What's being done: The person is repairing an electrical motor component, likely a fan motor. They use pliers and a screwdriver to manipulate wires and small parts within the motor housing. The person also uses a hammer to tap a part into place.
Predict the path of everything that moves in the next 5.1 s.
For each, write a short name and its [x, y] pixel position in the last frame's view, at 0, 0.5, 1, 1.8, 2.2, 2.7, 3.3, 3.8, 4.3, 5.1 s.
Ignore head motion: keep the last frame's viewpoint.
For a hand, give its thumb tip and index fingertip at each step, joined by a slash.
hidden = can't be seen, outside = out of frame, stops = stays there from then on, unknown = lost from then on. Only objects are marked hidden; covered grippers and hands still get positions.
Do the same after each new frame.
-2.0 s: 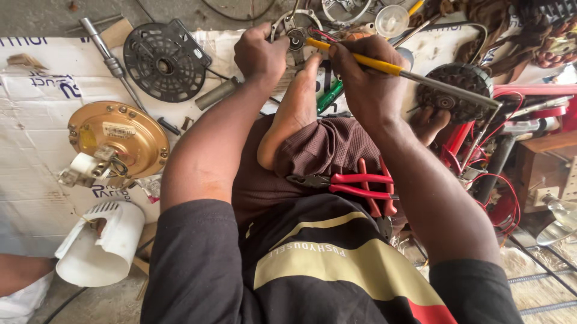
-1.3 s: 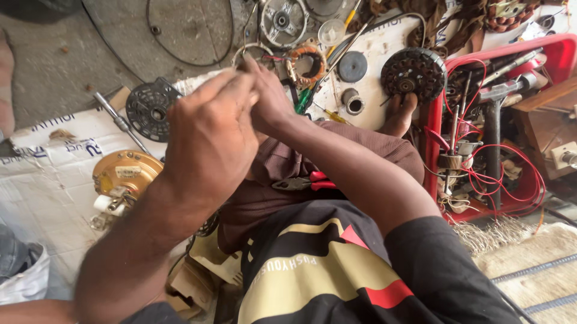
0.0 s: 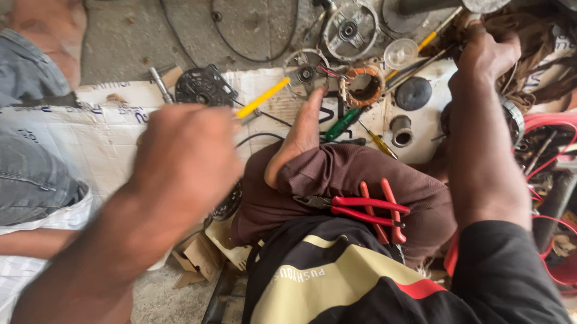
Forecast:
yellow-sleeved metal screwdriver shaft: [252, 105] [194, 111] [227, 95] [225, 90] [220, 91] [212, 108] [220, 105] stops
green-handled screwdriver with yellow shaft: [389, 76] [383, 74] [387, 60] [377, 48] [376, 66] [387, 74] [243, 150] [197, 148] [208, 127] [229, 112]
left hand: [228, 133]/[222, 139] [180, 181]/[180, 173] [235, 165]/[231, 158] [237, 169]/[231, 162] [228, 183]/[226, 173] [225, 184]/[221, 165] [202, 226]/[195, 198] [155, 182]/[146, 163] [179, 144]/[172, 129] [211, 130]/[209, 126]
right hand: [477, 17]/[491, 18] [336, 130]/[358, 122] [338, 109]/[360, 105] [332, 104]/[346, 106] [335, 118]/[343, 117] [366, 137]/[368, 110] [334, 210]/[329, 189] [456, 18]/[468, 15] [465, 17]/[494, 15] [424, 86]/[434, 68]

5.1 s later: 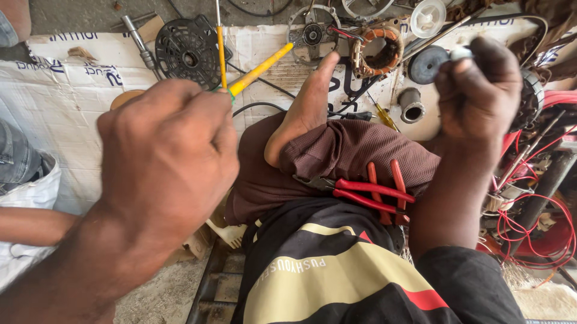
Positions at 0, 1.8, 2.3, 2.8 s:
green-handled screwdriver with yellow shaft: [240, 86] hidden hidden [227, 115]
small white tube: [461, 56] hidden hidden [399, 64]
left hand: [227, 112]/[225, 106] [278, 77]/[272, 75] unknown

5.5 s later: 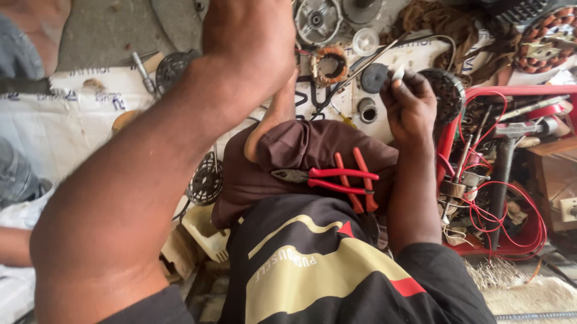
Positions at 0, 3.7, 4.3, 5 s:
green-handled screwdriver with yellow shaft: hidden [272, 16] [334, 22] [351, 8]
round metal motor end cover with bearing: [250, 43] [250, 43] [250, 43] [257, 21]
small white tube: [398, 75] hidden [410, 9] [410, 9]
left hand: [270, 4]/[270, 18] [287, 23]/outside [266, 53]/[255, 45] [280, 44]/[268, 50]

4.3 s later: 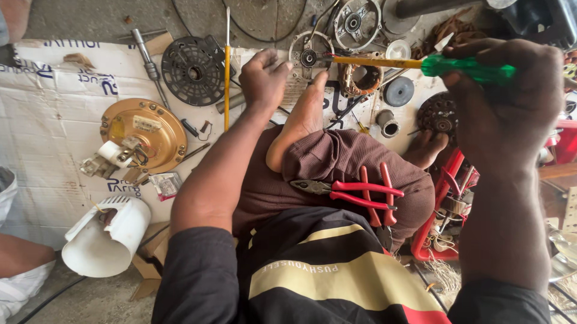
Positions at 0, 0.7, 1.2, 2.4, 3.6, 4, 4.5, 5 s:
green-handled screwdriver with yellow shaft: [410, 64] [413, 43] [383, 27] [365, 23] [362, 21] [369, 26] [362, 27] [359, 24]
left hand: [288, 62]/[276, 51] [299, 51]/[285, 56] [299, 55]/[280, 50] [295, 58]/[286, 56] stops
right hand: [455, 77]/[489, 64] [459, 63]/[483, 49] [420, 52]/[441, 33] [403, 34]/[415, 28] [392, 21]/[404, 12] [394, 26]/[408, 17] [393, 32]/[399, 24] [392, 31]/[400, 26]

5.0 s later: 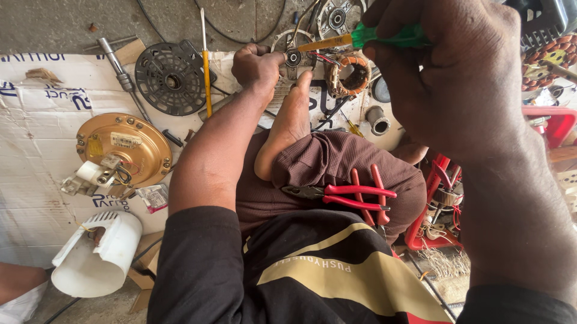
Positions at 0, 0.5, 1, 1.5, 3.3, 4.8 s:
green-handled screwdriver with yellow shaft: [347, 40] [326, 23] [335, 28] [329, 24] hidden [362, 41]
round metal motor end cover with bearing: [294, 57] [291, 57] [293, 59] [292, 57] hidden [282, 76]
left hand: [279, 55]/[272, 53] [278, 55]/[269, 54] [279, 56]/[271, 54] [279, 56]/[270, 55] [388, 30]/[368, 15] [388, 26]/[394, 39]
right hand: [385, 45]/[395, 44] [360, 21]/[362, 14] [378, 30]/[374, 23] [370, 36]/[367, 25] [352, 32]/[345, 39] unknown

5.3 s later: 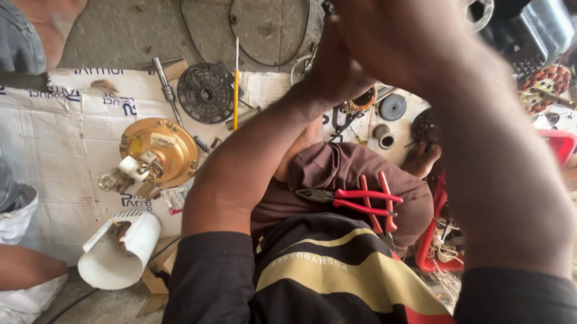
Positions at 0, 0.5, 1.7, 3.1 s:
left hand: [387, 39]/[386, 49] [387, 57]/[384, 30] [387, 59]/[376, 53] [374, 60]/[373, 43]

